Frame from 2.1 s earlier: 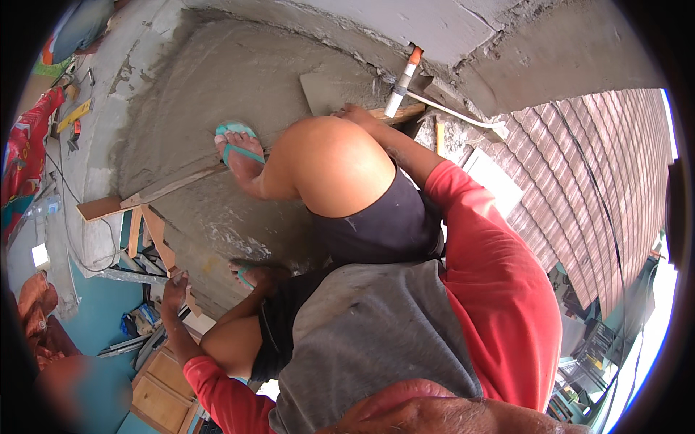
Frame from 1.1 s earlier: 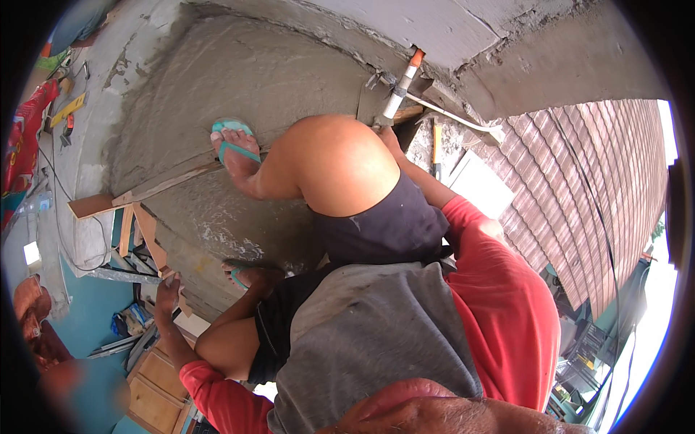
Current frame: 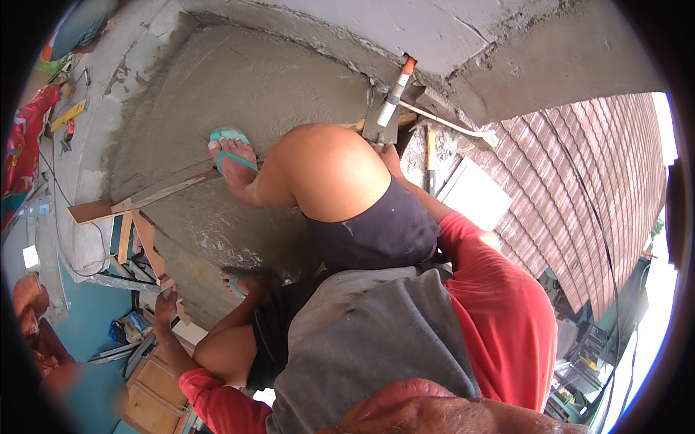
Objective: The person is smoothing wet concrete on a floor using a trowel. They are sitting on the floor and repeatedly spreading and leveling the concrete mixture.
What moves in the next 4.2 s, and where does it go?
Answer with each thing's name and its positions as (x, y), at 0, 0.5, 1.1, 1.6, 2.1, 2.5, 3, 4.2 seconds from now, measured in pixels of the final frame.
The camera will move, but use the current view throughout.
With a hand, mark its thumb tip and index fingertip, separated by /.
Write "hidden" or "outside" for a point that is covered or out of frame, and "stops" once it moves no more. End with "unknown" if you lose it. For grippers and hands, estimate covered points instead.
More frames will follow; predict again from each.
metal concrete trowel: (380, 120) (354, 106) hidden hidden hidden hidden hidden hidden
left hand: (177, 290)/(180, 292) (177, 289)/(178, 294) (180, 285)/(182, 295) (183, 285)/(184, 294) (186, 279)/(183, 288) (187, 266)/(181, 273) (185, 270)/(180, 276) (186, 276)/(180, 283)
right hand: (370, 147)/(376, 147) (380, 159)/(387, 158) (399, 157)/(404, 158) (415, 150)/(419, 152) (415, 114)/(418, 115) (374, 17)/(377, 16) (264, 58)/(264, 49) (284, 95)/(283, 85)

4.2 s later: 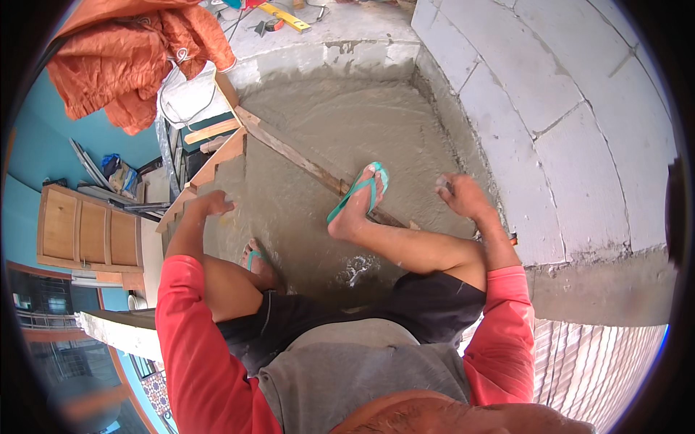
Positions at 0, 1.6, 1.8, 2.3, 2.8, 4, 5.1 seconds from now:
left hand: (236, 207)/(222, 205) (262, 211)/(253, 209) (269, 208)/(260, 204) (259, 208)/(251, 203) (257, 209)/(248, 203) (245, 204)/(237, 198) (242, 203)/(233, 196)
right hand: (440, 190)/(443, 183) (445, 188)/(449, 185) (448, 191)/(451, 186) (446, 191)/(449, 185) (446, 192)/(452, 183) (488, 139)/(498, 143) (335, 200)/(335, 207)

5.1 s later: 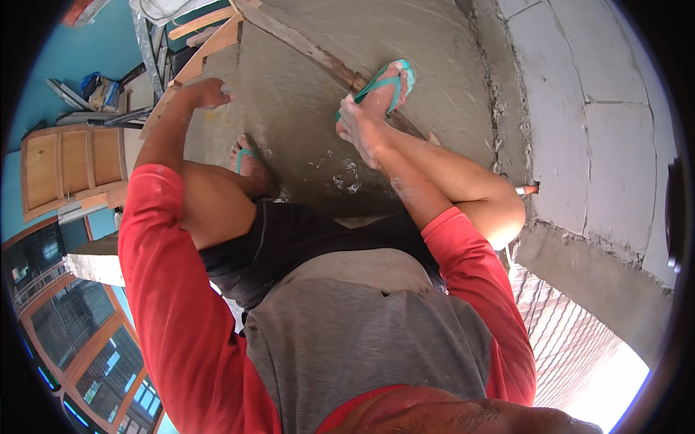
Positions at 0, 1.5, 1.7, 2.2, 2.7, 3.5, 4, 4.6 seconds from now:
right hand: (350, 99)/(345, 107) (339, 104)/(335, 122) (349, 90)/(352, 93) (530, 76)/(527, 78) (529, 91)/(529, 91) (474, 102)/(481, 96) (476, 116)/(484, 115) (490, 108)/(496, 108)

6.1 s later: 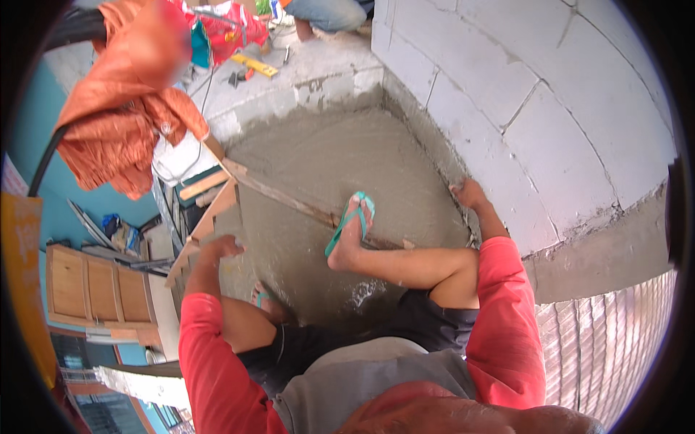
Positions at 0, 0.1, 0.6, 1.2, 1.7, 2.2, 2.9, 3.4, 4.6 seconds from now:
right hand: (449, 186)/(457, 177) (451, 188)/(461, 178) (417, 207)/(424, 188) (441, 196)/(452, 180) (449, 190)/(459, 178) (450, 206)/(454, 197) stops

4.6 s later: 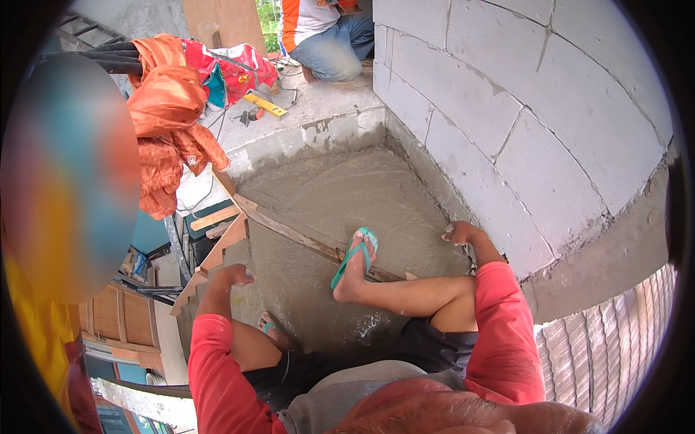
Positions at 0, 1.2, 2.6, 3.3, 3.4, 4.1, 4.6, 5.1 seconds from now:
left hand: (255, 281)/(242, 277) (253, 285)/(241, 278) (255, 282)/(242, 281) (255, 280)/(243, 276) (254, 281)/(242, 277) (270, 210)/(256, 186) (262, 217)/(257, 202) (237, 276)/(227, 271)
right hand: (443, 240)/(449, 233) (439, 231)/(447, 236) (440, 229)/(445, 229) (444, 228)/(451, 229) (444, 228)/(451, 228) (455, 233)/(460, 232) (444, 231)/(448, 234) (438, 232)/(444, 235)

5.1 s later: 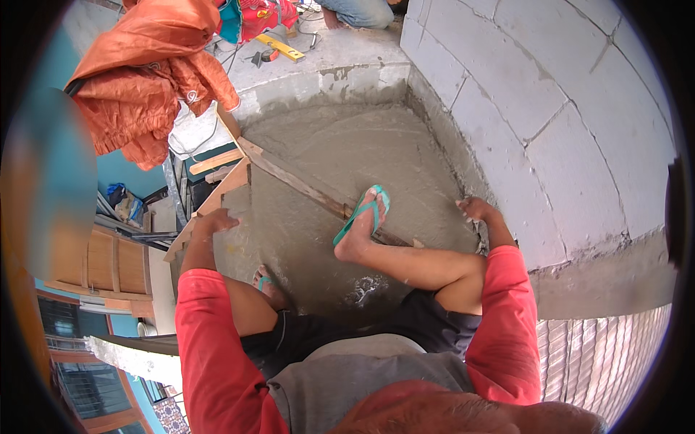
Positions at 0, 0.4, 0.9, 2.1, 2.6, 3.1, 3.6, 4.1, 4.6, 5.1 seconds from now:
left hand: (240, 222)/(229, 216) (241, 218)/(237, 216) (285, 179)/(278, 165) (261, 220)/(246, 216) (424, 107)/(404, 69) (195, 160)/(174, 157) (182, 101)/(174, 95) (258, 224)/(248, 219) (246, 217)/(241, 215) (249, 215)/(241, 213)
right hand: (456, 204)/(461, 207) (456, 200)/(460, 202) (463, 195)/(467, 198) (462, 203)/(466, 207) (453, 199)/(459, 204) (467, 197)/(468, 202) (454, 199)/(459, 205) (462, 206)/(471, 216) (456, 193)/(461, 200) (463, 192)/(464, 196)

